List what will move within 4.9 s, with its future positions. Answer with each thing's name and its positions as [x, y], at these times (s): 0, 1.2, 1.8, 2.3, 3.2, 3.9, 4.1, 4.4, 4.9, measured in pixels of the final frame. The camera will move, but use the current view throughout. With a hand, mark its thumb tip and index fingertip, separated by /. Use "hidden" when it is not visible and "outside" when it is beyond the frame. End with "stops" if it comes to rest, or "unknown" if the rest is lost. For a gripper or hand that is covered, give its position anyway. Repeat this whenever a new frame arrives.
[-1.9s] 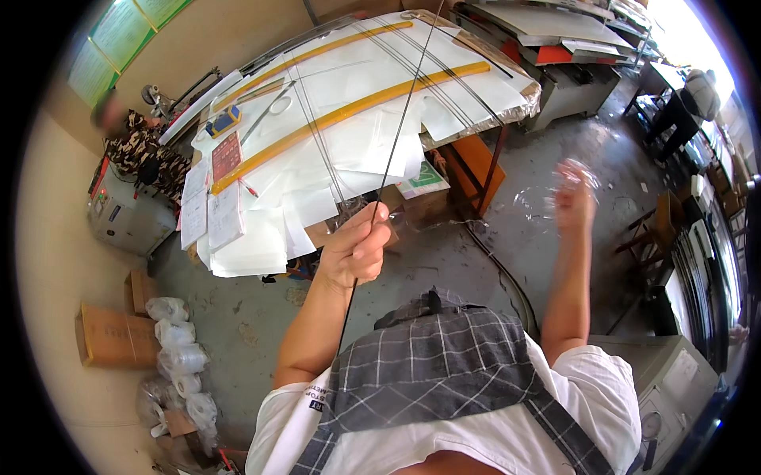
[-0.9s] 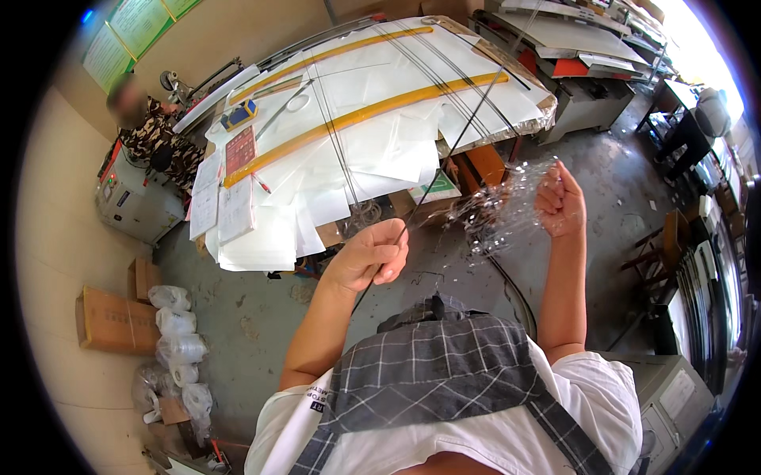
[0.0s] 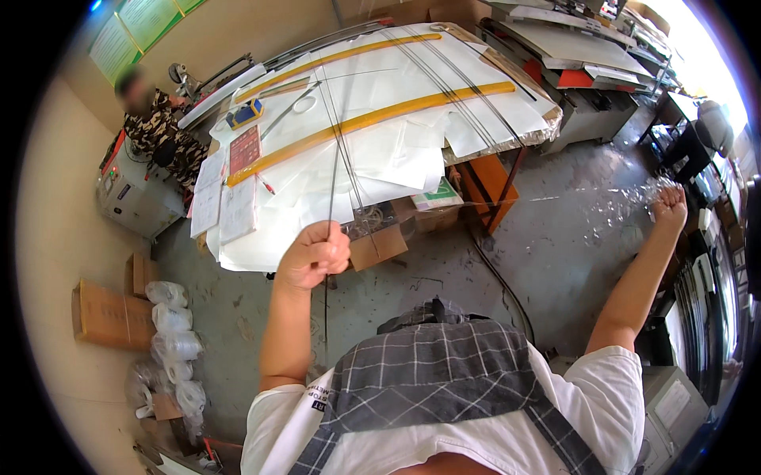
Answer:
long thin black rod: [332, 196] [354, 186] [309, 193] [358, 196] [410, 217] [371, 215] [378, 217] [384, 209] [373, 204]
tangled clear plastic film strip: [624, 208] [441, 247] [561, 212] [632, 232] [473, 221] [575, 204] [595, 206] [576, 210] [429, 231]
left hand: [334, 249]/[323, 253] [343, 245]/[367, 233] [314, 259]/[328, 249] [333, 253]/[345, 254] [376, 264]/[388, 259] [348, 276]/[356, 274] [340, 280]/[364, 273] [363, 261]/[382, 256] [357, 254]/[377, 253]
right hand: [678, 185]/[678, 194] [476, 182]/[479, 203] [627, 183]/[625, 188] [685, 203]/[683, 204] [523, 163]/[520, 181] [633, 179]/[630, 186] [647, 187]/[644, 191] [607, 172]/[597, 162] [409, 189]/[401, 187]

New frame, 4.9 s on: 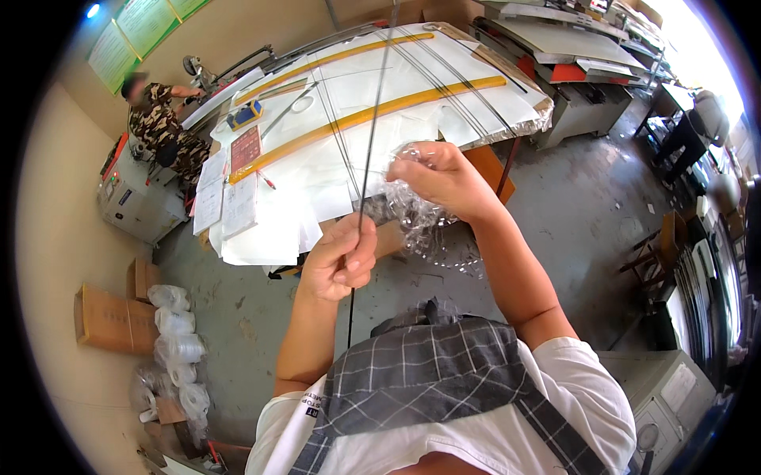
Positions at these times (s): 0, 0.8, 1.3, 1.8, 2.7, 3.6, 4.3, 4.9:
long thin black rod: [365, 184] [339, 189] [349, 211] [387, 196] [404, 198] [410, 189] [350, 201] [392, 195]
tangled clear plastic film strip: [419, 208] [491, 195] [577, 185] [563, 193] [478, 236] [509, 231] [575, 235] [450, 219]
left hand: [351, 232]/[369, 230] [326, 258]/[346, 228] [326, 273]/[333, 273] [376, 229]/[381, 230] [375, 236]/[392, 225] [378, 235]/[399, 208] [347, 241]/[350, 240] [375, 221]/[388, 223]
right hand: [397, 169]/[391, 169] [541, 136]/[536, 141] [629, 163]/[626, 158] [539, 169]/[522, 165] [518, 197]/[516, 208] [551, 193]/[548, 199] [622, 215]/[621, 219] [404, 259]/[401, 255]

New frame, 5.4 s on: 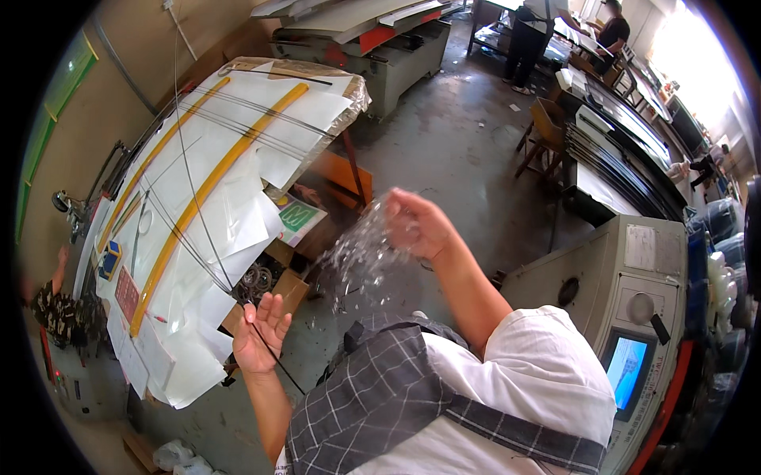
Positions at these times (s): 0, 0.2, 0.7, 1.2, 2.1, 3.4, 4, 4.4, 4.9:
long thin black rod: [219, 261] [222, 267] [268, 256] [226, 294] [260, 255] [233, 265] [251, 243] [249, 245] [234, 260]
tangled clear plastic film strip: [363, 247] [412, 216] [404, 209] [316, 302] [301, 315] [320, 313] [397, 205] [301, 335] [446, 178]
left hand: [245, 317]/[250, 320] [239, 315]/[244, 319] [255, 301]/[260, 294] [226, 337]/[231, 332] [239, 311]/[249, 305] [218, 310]/[224, 306] [230, 290]/[239, 294] [229, 296]/[238, 296] [215, 312]/[224, 310]
right hand: [399, 192]/[402, 209] [467, 155]/[467, 170] [372, 212]/[360, 207] [325, 249]/[345, 264] [291, 334]/[294, 336] [331, 263]/[350, 273] [375, 201]/[364, 203] [305, 297]/[321, 307] [510, 143]/[507, 152]

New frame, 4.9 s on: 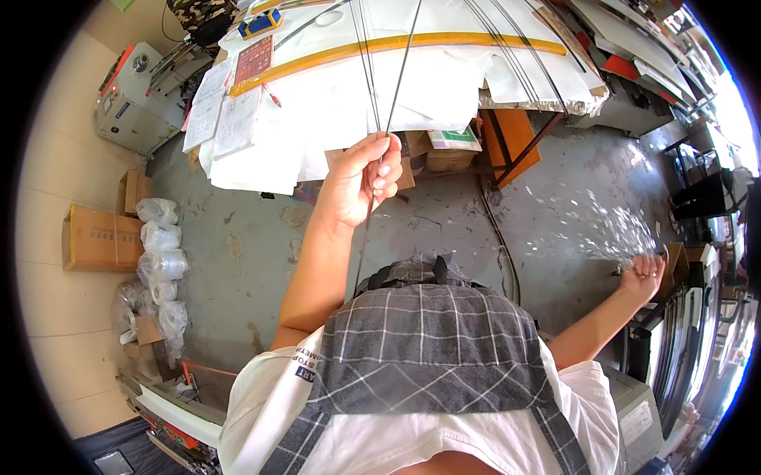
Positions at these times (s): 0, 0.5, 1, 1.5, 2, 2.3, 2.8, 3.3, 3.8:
long thin black rod: [392, 112] [430, 113] [425, 114] [445, 121] [392, 81] [404, 70] [409, 51] stops
tangled clear plastic film strip: [606, 232] [461, 197] [526, 200] [613, 239] [615, 235] [462, 213] [417, 165] [443, 229] [322, 230]
left hand: [384, 140]/[394, 147] [425, 140]/[432, 151] [420, 141]/[427, 151] [436, 146]/[443, 157] [398, 97]/[408, 100] [419, 88]/[423, 91] [378, 117]/[378, 109] [372, 232]/[376, 216] [324, 260]/[344, 259]
right hand: [662, 262]/[656, 265] [406, 227]/[404, 219] [604, 189]/[597, 196] [667, 240]/[660, 243] [633, 218]/[623, 216] [431, 218]/[430, 226] [408, 120]/[418, 131] [435, 256]/[441, 258] [317, 201]/[326, 206]

